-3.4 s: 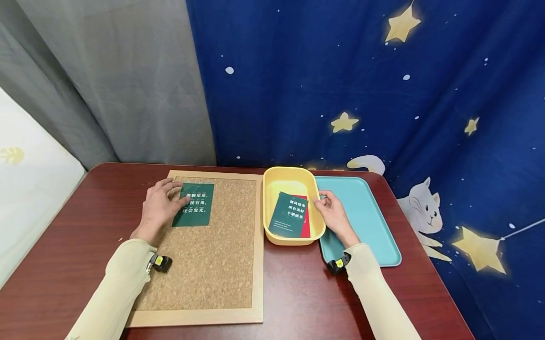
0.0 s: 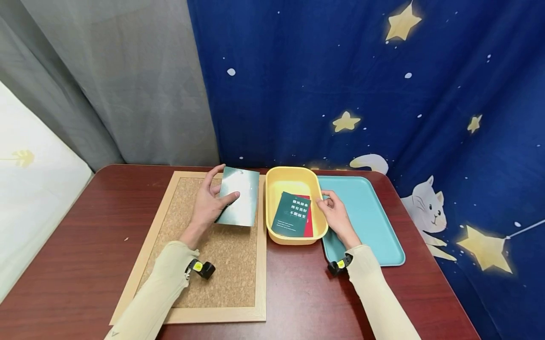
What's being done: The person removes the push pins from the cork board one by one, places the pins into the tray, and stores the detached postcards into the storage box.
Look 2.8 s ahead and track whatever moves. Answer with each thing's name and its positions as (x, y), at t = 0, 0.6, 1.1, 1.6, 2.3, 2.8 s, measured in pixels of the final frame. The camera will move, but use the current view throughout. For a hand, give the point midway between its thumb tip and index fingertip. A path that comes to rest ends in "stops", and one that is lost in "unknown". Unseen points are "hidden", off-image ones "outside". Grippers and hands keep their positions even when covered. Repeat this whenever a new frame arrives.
green postcard with white text: (238, 196) (257, 200) (267, 203) (277, 203) (286, 207) (295, 211)
left hand: (227, 179) (247, 184) (256, 186) (262, 184) (273, 187) (280, 194)

